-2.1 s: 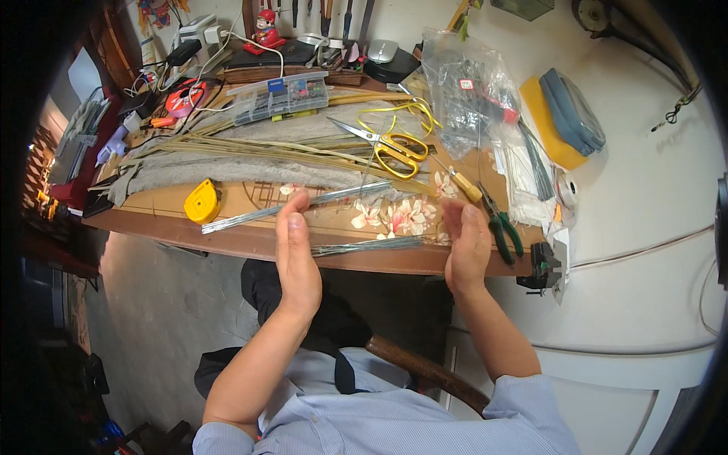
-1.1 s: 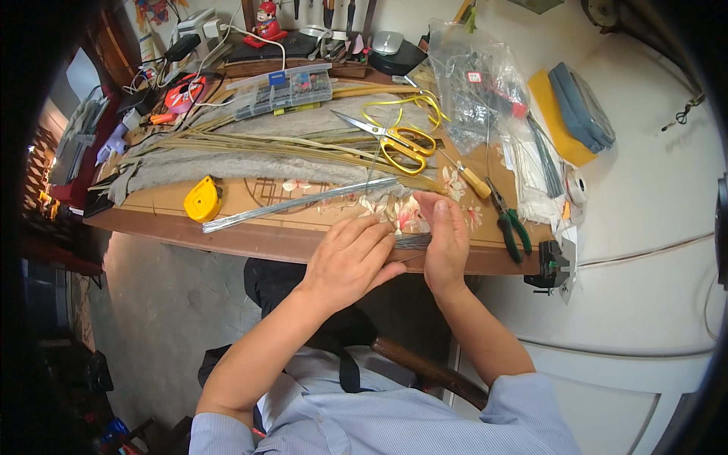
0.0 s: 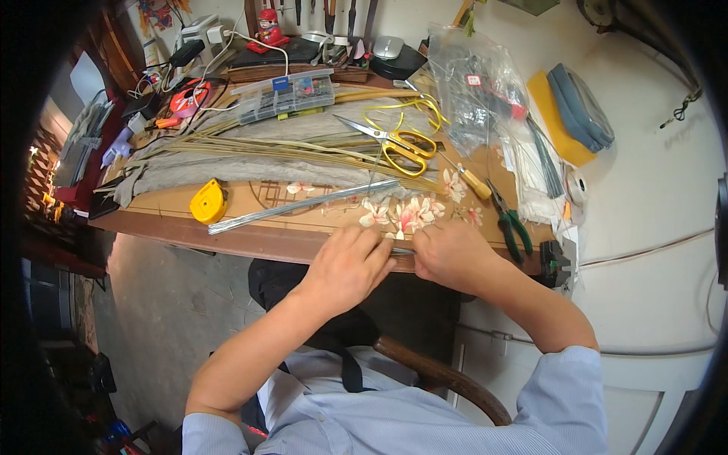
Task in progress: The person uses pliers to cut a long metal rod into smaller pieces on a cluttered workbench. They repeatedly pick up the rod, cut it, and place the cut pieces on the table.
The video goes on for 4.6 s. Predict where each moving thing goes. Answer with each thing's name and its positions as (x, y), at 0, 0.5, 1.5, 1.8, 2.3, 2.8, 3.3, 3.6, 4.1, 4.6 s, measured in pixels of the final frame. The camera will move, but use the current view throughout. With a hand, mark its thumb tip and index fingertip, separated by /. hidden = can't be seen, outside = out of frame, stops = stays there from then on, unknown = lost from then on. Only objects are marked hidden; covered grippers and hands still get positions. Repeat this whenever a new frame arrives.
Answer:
bundle of short metal wires: (400, 251) (400, 267) (384, 206) (384, 199) (391, 206) (410, 241) (407, 233) (399, 202) (391, 201) (381, 252)
left hand: (387, 261)/(392, 242) (379, 274)/(386, 258) (383, 219)/(386, 210) (380, 205)/(380, 197) (390, 214)/(388, 207) (401, 248)/(400, 238) (399, 243)/(399, 232) (396, 213)/(403, 207) (394, 221)/(397, 211) (376, 238)/(400, 261)
right hand: (422, 255)/(430, 249) (413, 278)/(423, 266) (492, 170)/(470, 178) (405, 244)/(413, 238) (398, 298)/(401, 289) (434, 245)/(429, 248) (440, 228)/(432, 217) (393, 203)/(386, 191) (383, 204)/(380, 193) (403, 208)/(383, 224)

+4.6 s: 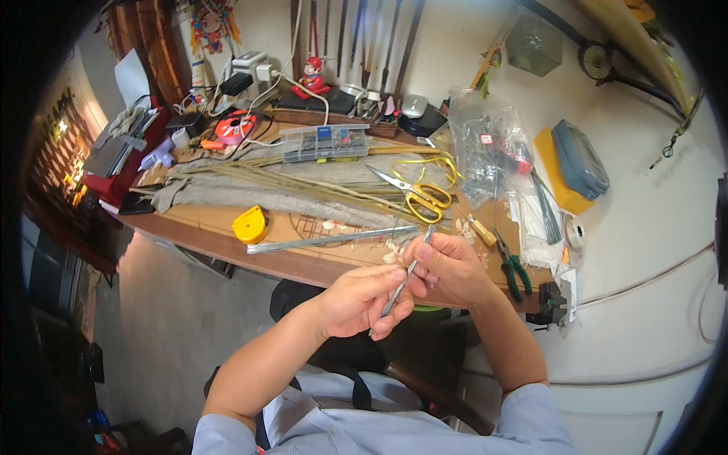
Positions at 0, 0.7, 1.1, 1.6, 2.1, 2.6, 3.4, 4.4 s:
bundle of short metal wires: (403, 281) (366, 280) (358, 284) (359, 287) (215, 229) (199, 218) (190, 220) (190, 220)
left hand: (400, 271)/(417, 291) (363, 289)/(369, 302) (352, 290)/(357, 305) (355, 295)/(357, 310) (213, 239)/(212, 233) (192, 222)/(192, 215) (181, 220)/(184, 208) (276, 277)/(279, 268)
right hand: (423, 248)/(406, 260) (383, 257)/(380, 263) (375, 266)/(372, 271) (372, 273)/(375, 281) (418, 246)/(412, 252) (459, 252)/(454, 257) (427, 226)/(419, 218) (435, 187)/(437, 180)

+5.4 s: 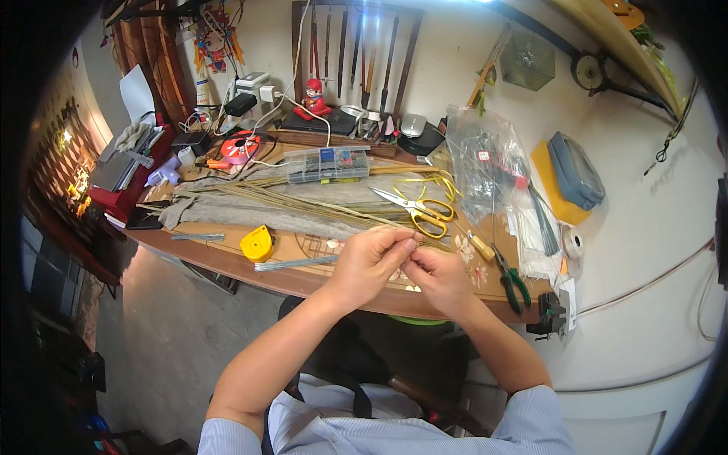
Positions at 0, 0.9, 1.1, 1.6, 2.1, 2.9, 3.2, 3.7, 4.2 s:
green-handled pliers: (508, 276) (508, 274) (511, 277) (525, 276) (435, 303) (433, 296) (426, 305) (426, 298) (419, 323)
thin metal wire strands: hidden (354, 317) (361, 321) (370, 314) (368, 317) (364, 321) (358, 315) (342, 321) (354, 298)
left hand: (410, 245)/(413, 239) (383, 274)/(381, 280) (387, 279)/(385, 283) (392, 270)/(393, 274) (398, 279)/(402, 279) (391, 280)/(390, 289) (383, 282)/(386, 284) (376, 284)/(374, 291) (368, 249)/(373, 254)
right hand: (403, 262)/(402, 259) (501, 287)/(518, 281) (510, 288)/(523, 291) (513, 301)/(507, 287) (446, 336)/(427, 319) (441, 315)/(444, 305) (437, 330)/(433, 327) (437, 317)/(441, 309) (427, 339)/(431, 333)

